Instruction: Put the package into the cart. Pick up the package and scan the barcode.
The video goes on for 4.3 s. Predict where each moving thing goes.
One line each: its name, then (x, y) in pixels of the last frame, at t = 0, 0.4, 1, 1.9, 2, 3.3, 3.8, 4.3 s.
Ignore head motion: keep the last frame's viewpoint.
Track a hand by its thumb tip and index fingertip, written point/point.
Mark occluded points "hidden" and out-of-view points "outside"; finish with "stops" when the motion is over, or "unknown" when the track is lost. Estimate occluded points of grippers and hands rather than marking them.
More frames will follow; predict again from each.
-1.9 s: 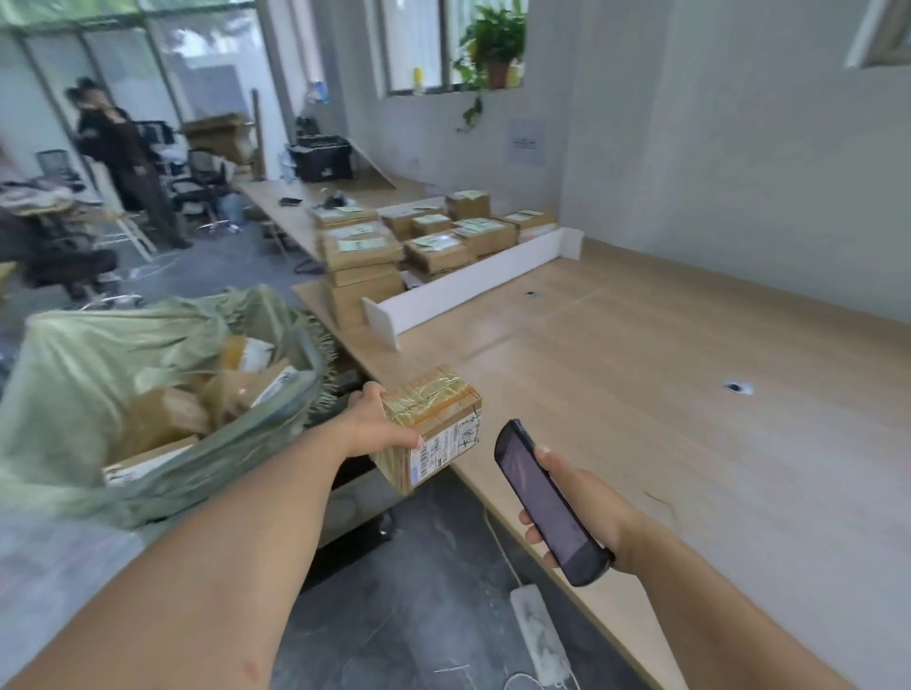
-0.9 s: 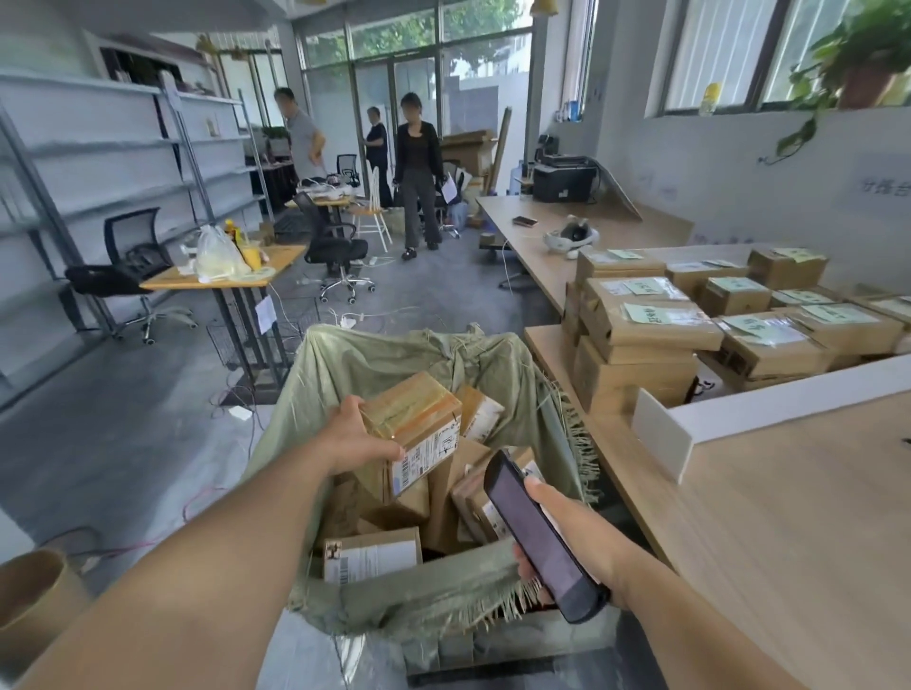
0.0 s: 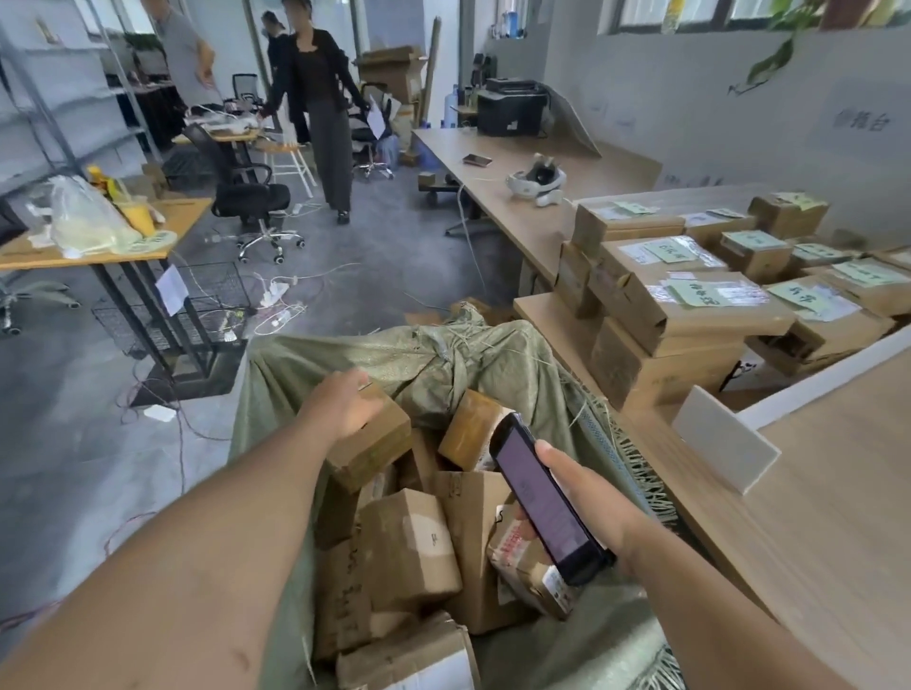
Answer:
black handheld barcode scanner: (548, 498) (689, 568) outside hidden hidden hidden hidden hidden
small cardboard box wrapped in yellowish tape: (369, 441) (349, 424) stops
left hand: (387, 398)/(375, 377) (570, 434)/(565, 420) outside unknown
right hand: (533, 450)/(515, 505) (680, 503)/(644, 563) unknown

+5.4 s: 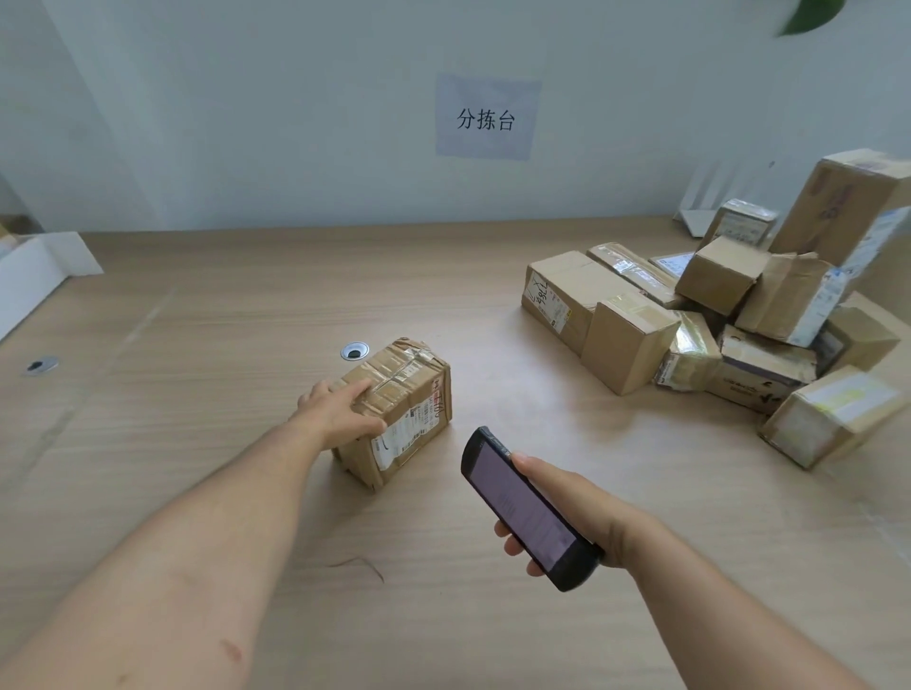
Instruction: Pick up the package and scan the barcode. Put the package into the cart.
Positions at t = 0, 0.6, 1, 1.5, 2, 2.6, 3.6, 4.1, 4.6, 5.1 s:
black handheld barcode scanner: (530, 508) (516, 522) (531, 524) (537, 533) (440, 533) outside hidden outside outside outside
worn taped cardboard box with red-printed label: (394, 410) (396, 399) (390, 408) (388, 414) (275, 505) outside hidden hidden hidden outside
left hand: (385, 428)/(370, 377) (387, 407)/(369, 360) (382, 418)/(364, 369) (380, 425)/(360, 373) (247, 545)/(203, 483) outside unknown
right hand: (508, 461)/(495, 506) (484, 477)/(483, 523) (500, 482)/(501, 524) (503, 491)/(505, 531) (395, 501)/(400, 550) outside unknown

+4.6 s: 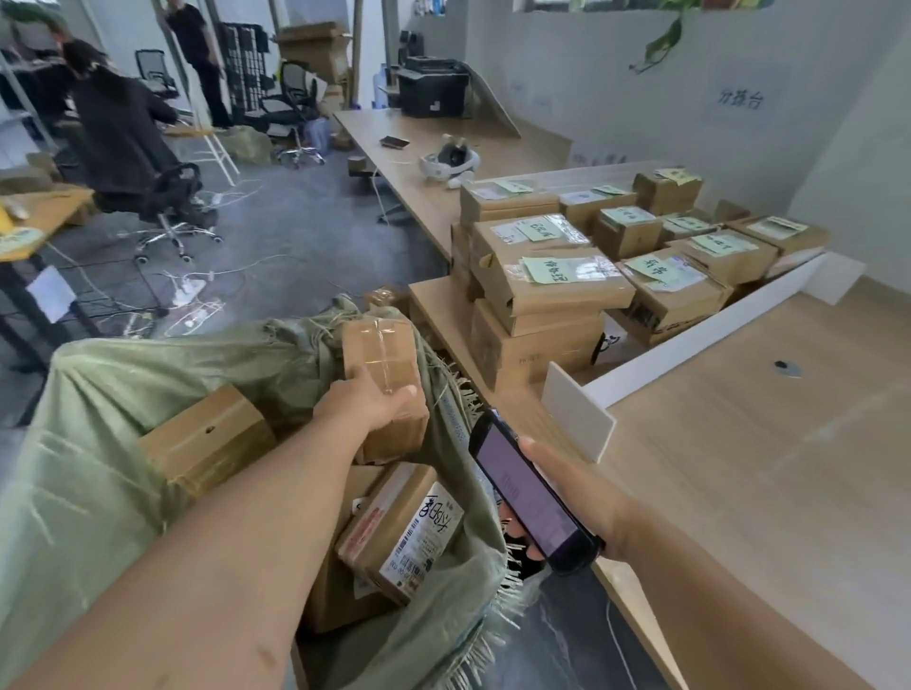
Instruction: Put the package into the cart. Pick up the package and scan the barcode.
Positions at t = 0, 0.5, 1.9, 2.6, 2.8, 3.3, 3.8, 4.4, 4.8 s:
worn taped cardboard box with red-printed label: (384, 384) (407, 411) hidden hidden hidden hidden hidden hidden hidden
left hand: (416, 389)/(371, 379) (431, 356)/(419, 366) outside unknown
right hand: (512, 446)/(500, 501) (534, 436)/(518, 487) unknown

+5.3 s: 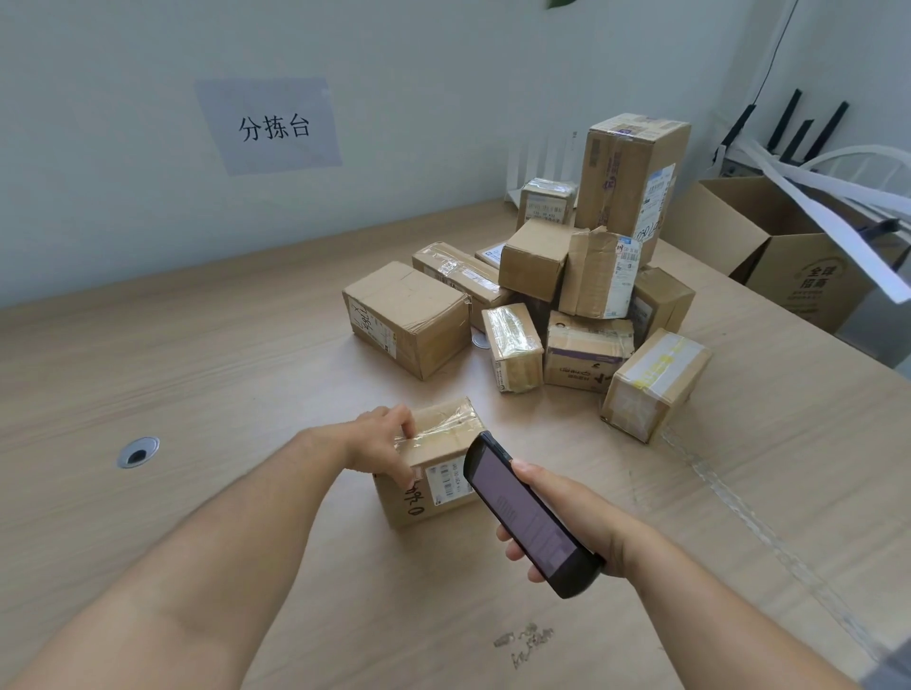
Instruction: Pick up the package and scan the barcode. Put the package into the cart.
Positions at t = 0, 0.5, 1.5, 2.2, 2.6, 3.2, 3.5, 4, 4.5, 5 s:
black handheld barcode scanner: (531, 514) (457, 567) outside outside hidden hidden hidden hidden hidden hidden
small cardboard box with white label and black handwriting: (431, 461) (355, 426) (27, 596) hidden hidden hidden hidden hidden hidden hidden
left hand: (410, 480)/(411, 436) (333, 430)/(325, 387) outside unknown
right hand: (510, 463)/(495, 511) (422, 517)/(420, 567) outside outside unknown

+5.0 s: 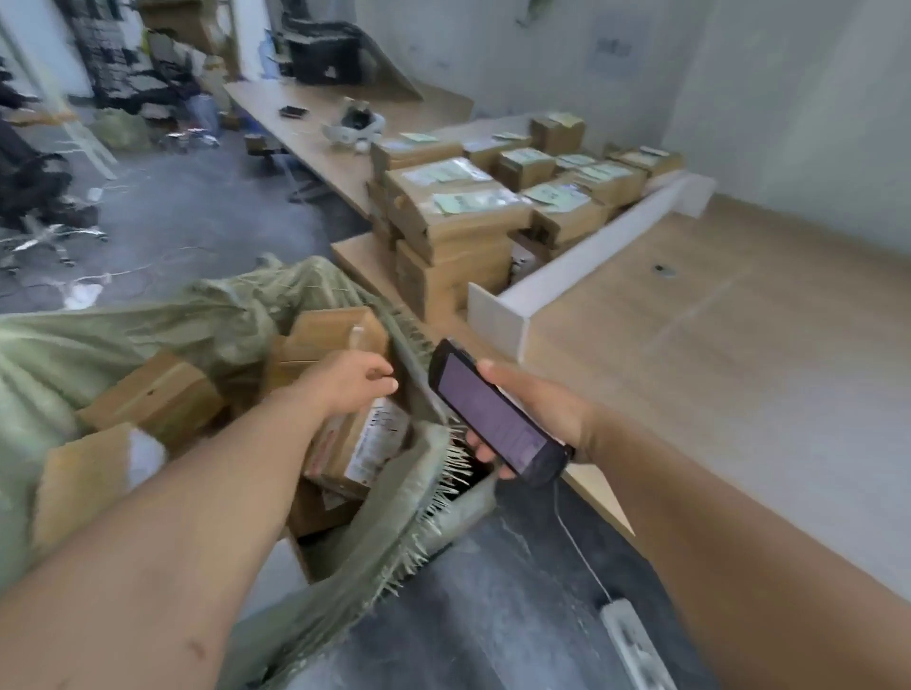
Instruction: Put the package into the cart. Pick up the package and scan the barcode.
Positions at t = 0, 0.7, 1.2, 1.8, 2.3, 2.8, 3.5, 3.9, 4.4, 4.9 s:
black handheld barcode scanner: (497, 411) outside outside hidden hidden hidden hidden hidden hidden hidden
left hand: (395, 386)/(391, 376) (818, 510)/(806, 490) outside outside unknown
right hand: (465, 367)/(464, 423) outside outside unknown

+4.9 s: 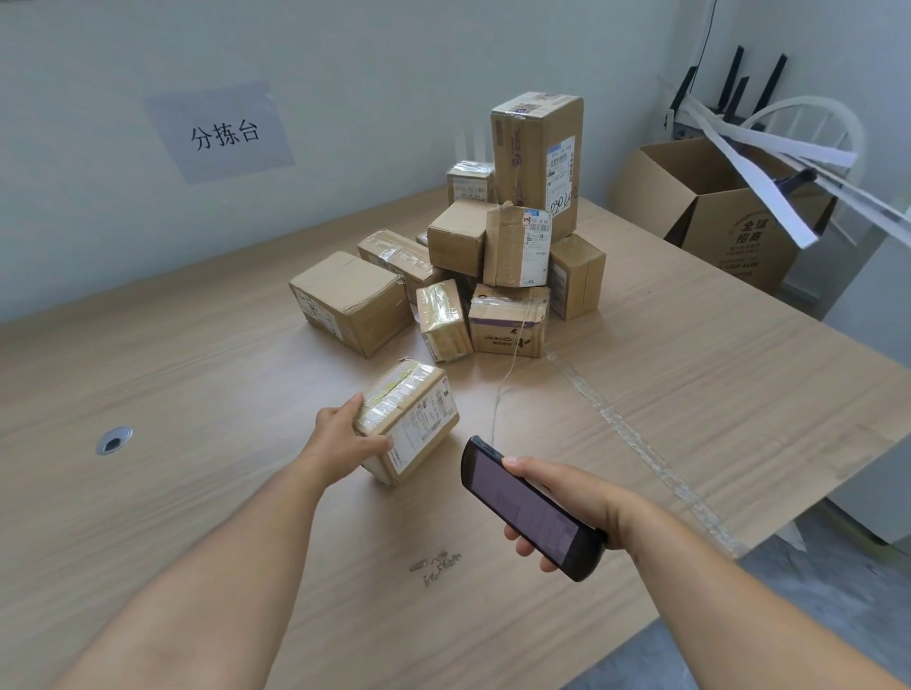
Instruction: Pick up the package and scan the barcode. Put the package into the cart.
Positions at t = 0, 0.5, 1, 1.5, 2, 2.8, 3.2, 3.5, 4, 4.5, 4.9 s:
black handheld barcode scanner: (532, 508) (510, 525) (426, 577) (224, 642) outside hidden hidden hidden hidden hidden outside
cardboard box with pale tape and yellow stripe: (407, 420) (390, 428) (310, 477) (75, 648) outside hidden hidden hidden hidden hidden hidden
left hand: (391, 442)/(357, 396) (368, 451)/(342, 399) (279, 513)/(251, 454) outside outside unknown
right hand: (499, 464)/(497, 508) (475, 480)/(482, 528) (380, 537)/(395, 580) (165, 616)/(195, 654) outside unknown

